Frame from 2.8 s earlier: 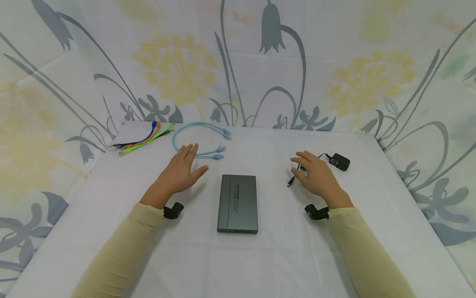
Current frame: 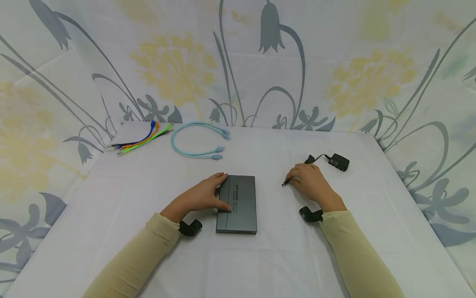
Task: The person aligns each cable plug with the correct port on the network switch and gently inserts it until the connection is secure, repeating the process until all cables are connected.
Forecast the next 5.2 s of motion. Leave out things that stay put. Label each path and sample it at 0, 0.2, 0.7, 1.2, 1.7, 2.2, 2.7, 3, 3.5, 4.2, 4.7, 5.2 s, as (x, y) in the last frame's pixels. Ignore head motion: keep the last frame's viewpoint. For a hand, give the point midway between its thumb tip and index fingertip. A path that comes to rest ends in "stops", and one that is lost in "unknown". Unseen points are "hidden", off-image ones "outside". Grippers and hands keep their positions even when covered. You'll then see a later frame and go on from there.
black power adapter with cord: (338, 162) (337, 162) (335, 163) (333, 164) (329, 166) (326, 167) stops
right hand: (290, 181) (288, 181) (280, 180) (275, 180) (270, 181) (266, 182) (266, 182) (266, 183) stops

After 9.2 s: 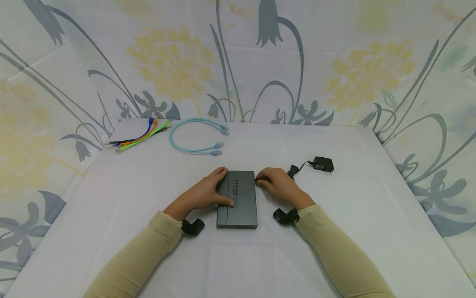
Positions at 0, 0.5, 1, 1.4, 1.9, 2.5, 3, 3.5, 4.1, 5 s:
gray network switch: (237, 199) (237, 199) (237, 199) (237, 199) (238, 200) (242, 197) (252, 191) (260, 188) (269, 184) (280, 176)
black power adapter with cord: (321, 164) (322, 164) (322, 164) (322, 164) (322, 164) (322, 164) (326, 162) (328, 161) (331, 159) (337, 160)
right hand: (258, 181) (258, 181) (258, 182) (257, 181) (257, 181) (260, 178) (269, 174) (276, 172) (284, 167) (295, 161)

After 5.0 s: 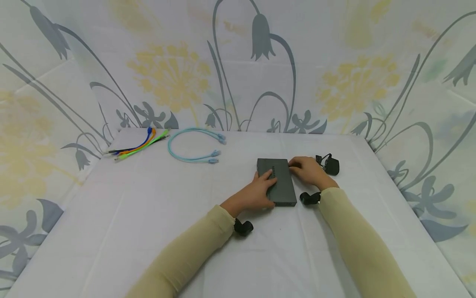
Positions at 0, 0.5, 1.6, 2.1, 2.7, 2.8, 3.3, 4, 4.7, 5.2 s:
left hand: (278, 190) (281, 188) (278, 186) (278, 186) (277, 186) (276, 186) (276, 185) (266, 178) (246, 167) (231, 157)

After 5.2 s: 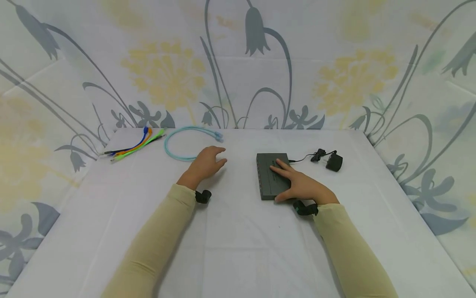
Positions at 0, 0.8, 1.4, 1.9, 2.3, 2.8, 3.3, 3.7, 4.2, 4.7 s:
light blue ethernet cable: (167, 141) (167, 141) (167, 141) (167, 141) (167, 142) (167, 141) (168, 140) (171, 140) (176, 141) (179, 145)
left hand: (228, 155) (217, 149) (214, 149) (213, 151) (214, 152) (215, 150) (218, 151) (222, 153) (227, 157) (232, 162)

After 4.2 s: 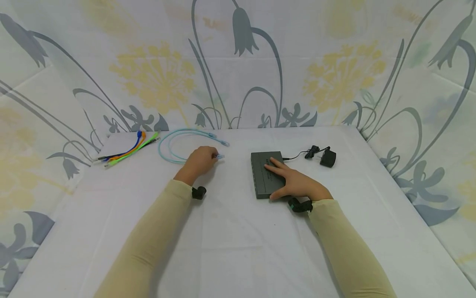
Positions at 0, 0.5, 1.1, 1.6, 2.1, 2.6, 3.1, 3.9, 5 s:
light blue ethernet cable: (169, 144) (172, 148) (177, 152) (182, 154) (187, 154) (192, 152) (194, 153) (196, 156) (197, 161)
left hand: (221, 158) (226, 163) (234, 167) (241, 170) (245, 169) (247, 169) (247, 170) (248, 176) (249, 185)

